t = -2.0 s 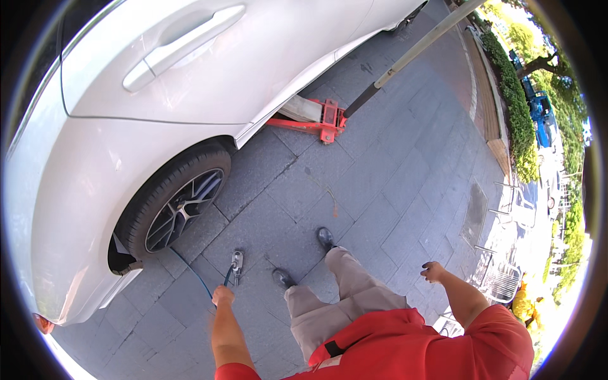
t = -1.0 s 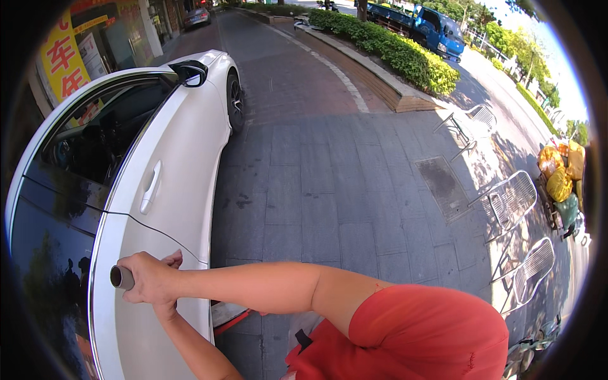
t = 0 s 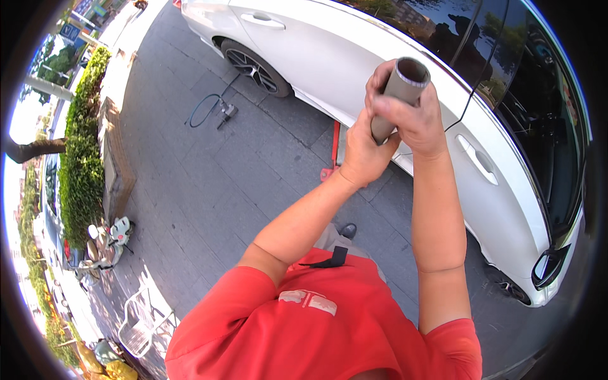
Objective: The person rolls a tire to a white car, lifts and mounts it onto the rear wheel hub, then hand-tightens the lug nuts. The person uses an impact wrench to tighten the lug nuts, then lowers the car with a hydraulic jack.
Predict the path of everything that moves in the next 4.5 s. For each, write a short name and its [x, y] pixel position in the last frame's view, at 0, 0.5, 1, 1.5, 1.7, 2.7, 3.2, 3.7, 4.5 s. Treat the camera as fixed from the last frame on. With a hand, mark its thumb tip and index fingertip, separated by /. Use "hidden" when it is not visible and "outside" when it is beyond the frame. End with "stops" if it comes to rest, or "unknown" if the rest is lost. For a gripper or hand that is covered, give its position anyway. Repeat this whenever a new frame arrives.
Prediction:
red hydraulic floor jack with long handle: [335, 167] [300, 260] [342, 227] [392, 265] [414, 273] [461, 327] [462, 339] outside [479, 379]
left hand: [395, 137]/[380, 109] [282, 272]/[275, 267] [321, 312]/[316, 306] [357, 350]/[355, 347] [368, 363]/[364, 358] outside outside outside [404, 369]/[399, 365]
right hand: [373, 110]/[379, 97] [367, 246]/[337, 239] [339, 280]/[342, 279] [451, 283]/[452, 282] [468, 300]/[468, 296] [502, 355]/[503, 353] [485, 379]/[487, 376] outside unknown

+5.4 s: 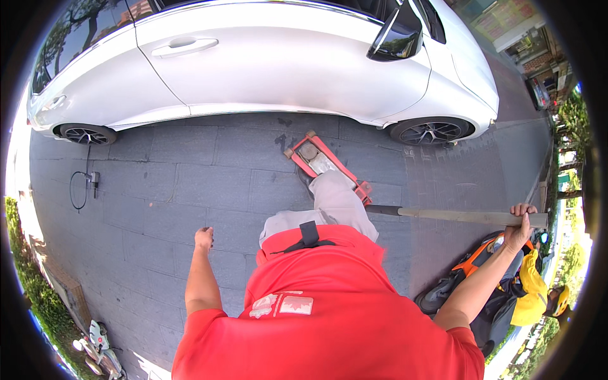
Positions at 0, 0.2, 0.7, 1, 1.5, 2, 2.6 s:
red hydraulic floor jack with long handle: [353, 188] [350, 177] [379, 158] [398, 161] [355, 197] [332, 188] [328, 183]
left hand: [212, 228]/[212, 230] [222, 214]/[221, 215] [249, 270]/[246, 271] [336, 261]/[329, 258] [330, 337]/[334, 335] [335, 346]/[335, 347] [253, 240]/[248, 235]
right hand: [527, 215]/[530, 210] [507, 203]/[511, 180] [499, 164]/[502, 163] [500, 136]/[499, 135] [492, 276]/[487, 276] [405, 277]/[411, 267] [385, 273]/[391, 270]

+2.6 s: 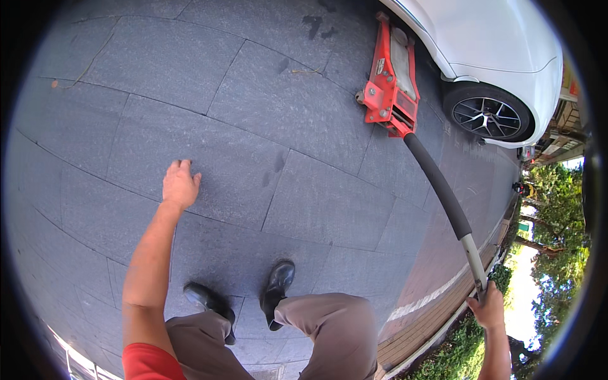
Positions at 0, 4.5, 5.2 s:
red hydraulic floor jack with long handle: [396, 103] [408, 112] [406, 97]
right hand: [475, 299]/[486, 294] [389, 302]/[395, 307] [379, 296]/[388, 295]

